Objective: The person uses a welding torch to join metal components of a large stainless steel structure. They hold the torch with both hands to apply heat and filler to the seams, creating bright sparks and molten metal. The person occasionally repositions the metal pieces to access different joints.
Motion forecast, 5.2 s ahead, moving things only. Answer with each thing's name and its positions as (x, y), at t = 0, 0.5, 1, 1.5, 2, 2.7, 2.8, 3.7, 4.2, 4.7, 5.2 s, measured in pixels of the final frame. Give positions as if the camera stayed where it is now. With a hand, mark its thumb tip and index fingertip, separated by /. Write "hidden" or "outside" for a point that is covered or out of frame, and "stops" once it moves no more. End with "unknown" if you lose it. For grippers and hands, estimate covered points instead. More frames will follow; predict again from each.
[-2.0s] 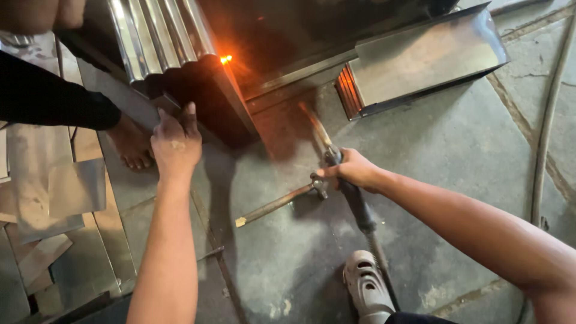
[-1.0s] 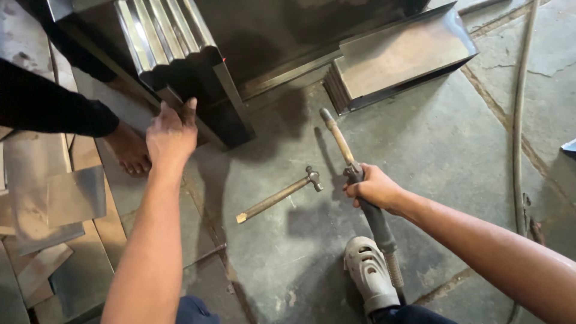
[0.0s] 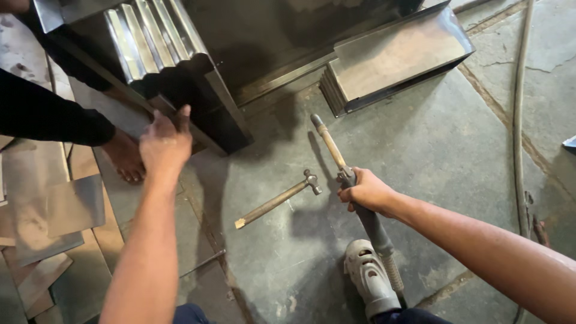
welding torch with curved brass neck: (347, 178) (344, 179) (281, 124) (267, 102) (269, 98) (268, 100) (267, 98) (280, 130) (283, 127) (285, 127) (279, 127)
left hand: (187, 110)/(159, 114) (187, 111)/(165, 120) (189, 112)/(166, 121) (191, 113)/(172, 130) (189, 113)/(166, 117) (189, 115)/(172, 131) (190, 114)/(173, 129) (190, 110)/(172, 127) (189, 112)/(172, 129) (194, 110)/(173, 126) (193, 110)/(170, 119)
right hand: (341, 196)/(340, 182) (335, 197)/(338, 190) (292, 138)/(294, 123) (278, 110)/(278, 96) (274, 103)/(281, 91) (271, 108)/(272, 80) (267, 117)/(272, 89) (287, 140)/(288, 132) (289, 139)/(290, 131) (292, 138)/(292, 130) (287, 141)/(287, 128)

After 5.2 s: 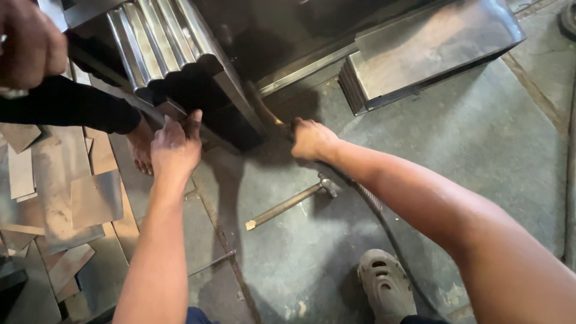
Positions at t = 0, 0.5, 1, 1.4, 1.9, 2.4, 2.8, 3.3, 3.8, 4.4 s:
welding torch with curved brass neck: (291, 131) (285, 117) (289, 114) (289, 115) (313, 129) (364, 181) (311, 209) (318, 210) (375, 188) (352, 174)
left hand: (198, 116)/(177, 124) (199, 117)/(177, 131) (196, 117)/(177, 128) (198, 119)/(180, 135) (200, 118)/(176, 128) (202, 114)/(176, 120) (193, 121)/(180, 131) (197, 181)/(189, 186) (217, 193)/(207, 202) (244, 214)/(221, 192)
right hand: (299, 146)/(299, 131) (297, 125)/(295, 111) (300, 120)/(301, 107) (296, 123)/(302, 109) (303, 148)/(307, 140) (348, 203)/(351, 196) (301, 233)/(304, 224) (312, 237)/(317, 218) (362, 208)/(363, 193) (346, 193)/(349, 182)

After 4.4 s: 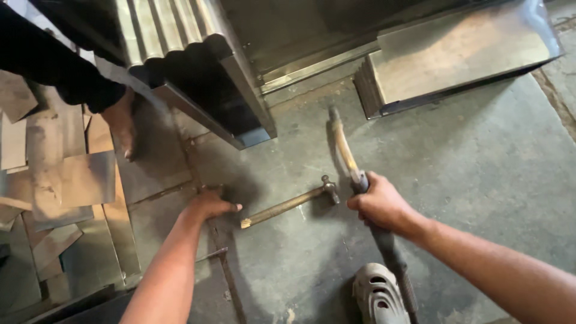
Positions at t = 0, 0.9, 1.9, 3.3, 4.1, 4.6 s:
welding torch with curved brass neck: (359, 182) (305, 105) (317, 140) (219, 167) (222, 162) (214, 157)
left hand: (239, 209)/(218, 184) (243, 226)/(218, 201) (233, 226)/(219, 209) (237, 138)/(189, 111) (261, 183)/(258, 180) (272, 143)/(268, 135)
right hand: (350, 202)/(355, 190) (314, 120)/(318, 95) (314, 159)/(328, 142) (229, 188)/(232, 175) (229, 171)/(233, 156) (216, 155)/(224, 146)

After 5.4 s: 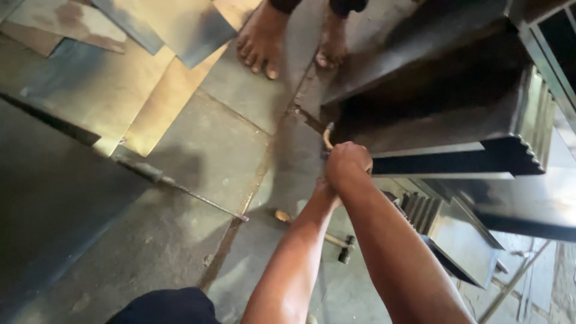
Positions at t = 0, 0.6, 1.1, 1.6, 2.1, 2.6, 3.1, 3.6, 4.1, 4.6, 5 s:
welding torch with curved brass neck: (329, 153) (331, 138) (332, 138) (332, 137) (332, 136) (336, 135) (336, 134) (332, 149) (332, 155) (361, 137) (371, 130)
left hand: (356, 185)/(350, 173) (360, 185)/(352, 172) (370, 154)/(362, 141) (360, 184)/(350, 168) (364, 185)/(347, 159) (363, 187)/(345, 156) (360, 188)/(342, 153) (362, 190)/(343, 152) (361, 194)/(341, 153) (362, 192)/(333, 151) (360, 191)/(332, 149)
right hand: (338, 165)/(339, 160) (333, 153)/(339, 148) (336, 154)/(342, 146) (334, 153)/(344, 146) (325, 153)/(345, 146) (343, 154)/(347, 151) (342, 148)/(345, 145) (332, 164)/(346, 159) (330, 173)/(347, 163) (368, 156)/(376, 149) (377, 152)/(385, 144)

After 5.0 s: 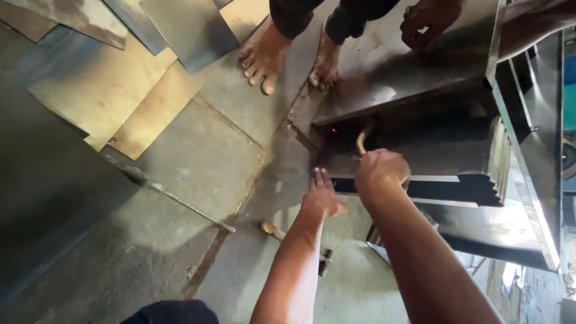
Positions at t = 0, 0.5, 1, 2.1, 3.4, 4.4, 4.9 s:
welding torch with curved brass neck: (364, 156) (371, 155) (372, 161) (371, 161) (407, 159) stops
right hand: (369, 176)/(375, 169) (379, 173)/(388, 167) (379, 181)/(391, 173) (380, 178)/(389, 172) (417, 171)/(433, 166) (414, 177)/(434, 166) (418, 176)/(425, 175)

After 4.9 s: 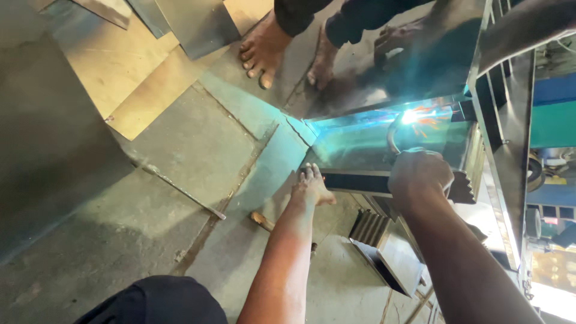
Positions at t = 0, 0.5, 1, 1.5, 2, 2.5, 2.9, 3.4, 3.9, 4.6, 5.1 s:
welding torch with curved brass neck: (397, 156) (397, 156) (352, 150) (345, 151) (327, 154) (332, 152) (332, 152) (333, 156) (331, 151) (402, 274) outside
left hand: (333, 203)/(311, 162) (332, 202)/(311, 163) (331, 203)/(312, 163) (333, 203)/(312, 164) (334, 199)/(323, 165) (338, 202)/(328, 167) (336, 200)/(322, 165) (340, 202)/(313, 163) (338, 201)/(312, 164) (310, 201)/(312, 166) (322, 204)/(309, 162)
right hand: (404, 171)/(411, 170) (403, 170)/(416, 166) (358, 168)/(369, 162) (348, 167)/(353, 164) (316, 172)/(337, 166) (330, 175)/(340, 167) (324, 169)/(343, 160) (340, 170)/(342, 166) (328, 160)/(339, 160) (383, 286)/(391, 286) outside

